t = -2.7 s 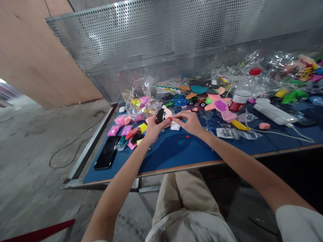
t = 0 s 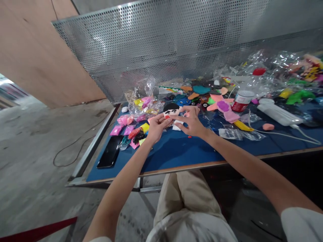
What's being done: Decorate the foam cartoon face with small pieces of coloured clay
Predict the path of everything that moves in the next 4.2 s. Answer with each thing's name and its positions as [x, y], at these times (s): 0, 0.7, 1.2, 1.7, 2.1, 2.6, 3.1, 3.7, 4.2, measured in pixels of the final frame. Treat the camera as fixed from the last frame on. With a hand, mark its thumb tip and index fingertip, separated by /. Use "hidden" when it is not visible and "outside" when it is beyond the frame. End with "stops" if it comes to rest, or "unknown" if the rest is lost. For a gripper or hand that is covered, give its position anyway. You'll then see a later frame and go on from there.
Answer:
left hand: [173, 119]/[171, 115] [173, 120]/[171, 117] [172, 119]/[166, 119] [174, 121]/[171, 118] [174, 121]/[171, 117] [174, 121]/[170, 117] [173, 119]/[166, 124] [174, 119]/[172, 118] [171, 117]/[168, 121]
right hand: [175, 123]/[168, 116] [180, 115]/[177, 104] [174, 123]/[169, 118] [178, 119]/[171, 117] [179, 118]/[174, 112] [177, 120]/[170, 119] [174, 116]/[175, 115] [175, 114]/[177, 115] [176, 112]/[177, 115]

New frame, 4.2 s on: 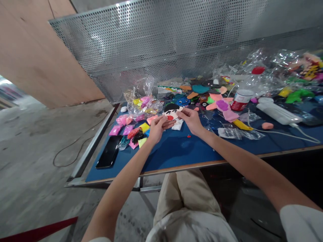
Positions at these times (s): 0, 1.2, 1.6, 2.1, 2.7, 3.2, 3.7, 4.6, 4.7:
left hand: [170, 117]/[167, 120] [175, 121]/[171, 118] [174, 120]/[169, 120] [171, 117]/[165, 121] [176, 124]/[172, 122] [174, 120]/[168, 123] [173, 120]/[170, 114] [171, 117]/[168, 120] [172, 118]/[169, 120]
right hand: [175, 112]/[176, 115] [174, 117]/[177, 107] [180, 113]/[178, 105] [174, 123]/[168, 116] [182, 110]/[177, 103] [176, 114]/[177, 111] [177, 112]/[177, 108] [175, 113]/[175, 110] [175, 113]/[174, 110]

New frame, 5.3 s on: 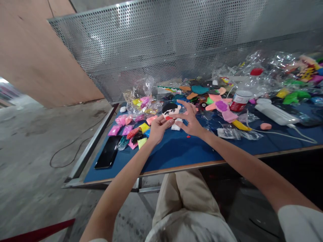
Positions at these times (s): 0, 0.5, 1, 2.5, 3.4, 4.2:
foam cartoon face with black hair: [170, 112] [171, 112] [169, 111] [178, 125] [175, 116] [171, 115]
left hand: [174, 121]/[172, 117] [174, 120]/[173, 118] [173, 120]/[170, 117] [177, 131]/[173, 133] [172, 122]/[171, 123] [174, 122]/[167, 122]
right hand: [173, 121]/[167, 117] [173, 122]/[167, 117] [175, 121]/[168, 115] [175, 121]/[172, 120] [176, 115]/[176, 117] [175, 116]/[171, 109]

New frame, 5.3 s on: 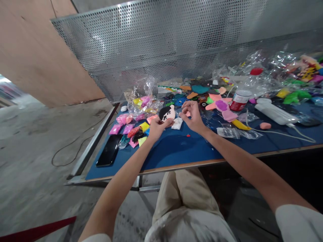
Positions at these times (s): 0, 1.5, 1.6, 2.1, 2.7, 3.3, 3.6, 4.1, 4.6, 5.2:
foam cartoon face with black hair: [167, 114] [170, 115] [170, 115] [169, 108] [164, 112] [152, 108] [133, 104] [128, 105] [128, 107] [165, 109]
left hand: [173, 119]/[169, 121] [171, 121]/[166, 120] [168, 119]/[165, 116] [151, 115]/[153, 112] [157, 113]/[158, 115] [148, 107]/[147, 107] [131, 101]/[127, 102] [125, 104]/[121, 104] [128, 105]/[124, 105] [161, 104]/[158, 105]
right hand: [178, 114]/[183, 108] [173, 117]/[173, 113] [173, 114]/[173, 112] [170, 107]/[172, 106] [166, 112]/[167, 108] [170, 113]/[169, 115] [170, 115]/[168, 118] [170, 116]/[168, 119] [170, 116]/[169, 120] [165, 112]/[167, 112]

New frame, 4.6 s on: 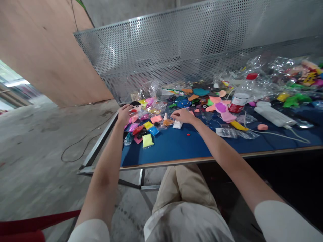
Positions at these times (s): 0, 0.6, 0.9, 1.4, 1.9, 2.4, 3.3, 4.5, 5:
foam cartoon face with black hair: [134, 107] [168, 109] [170, 103] [168, 105] [178, 110] [179, 110] [170, 114] [178, 140] [178, 140]
left hand: [134, 105]/[130, 105] [164, 104]/[161, 106] [165, 106]/[165, 104] [168, 110]/[166, 110] [168, 117]/[168, 116] [168, 118]/[169, 119] [172, 120]/[169, 107] [168, 117]/[166, 119] [170, 112]/[167, 117]
right hand: [172, 116]/[171, 120] [167, 112]/[169, 113] [171, 107]/[173, 111] [170, 109]/[170, 108] [177, 105]/[177, 106] [178, 106]/[178, 106] [171, 107]/[168, 110] [175, 118]/[176, 118] [168, 115]/[161, 111]

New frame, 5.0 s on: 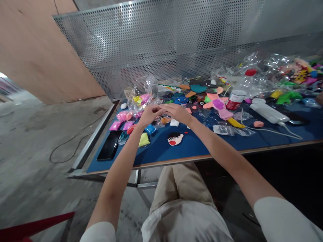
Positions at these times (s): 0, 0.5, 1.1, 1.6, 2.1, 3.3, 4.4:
left hand: [166, 110]/[164, 114] [153, 114]/[156, 116] [154, 120]/[155, 123] [151, 121]/[154, 120] [145, 120]/[148, 118] [162, 141]/[164, 141] [176, 154]/[166, 133]
right hand: [165, 112]/[157, 108] [193, 84]/[187, 85] [170, 102]/[167, 104] [165, 110]/[163, 111] [165, 111]/[158, 111] [168, 122]/[164, 123] [172, 124]/[170, 127]

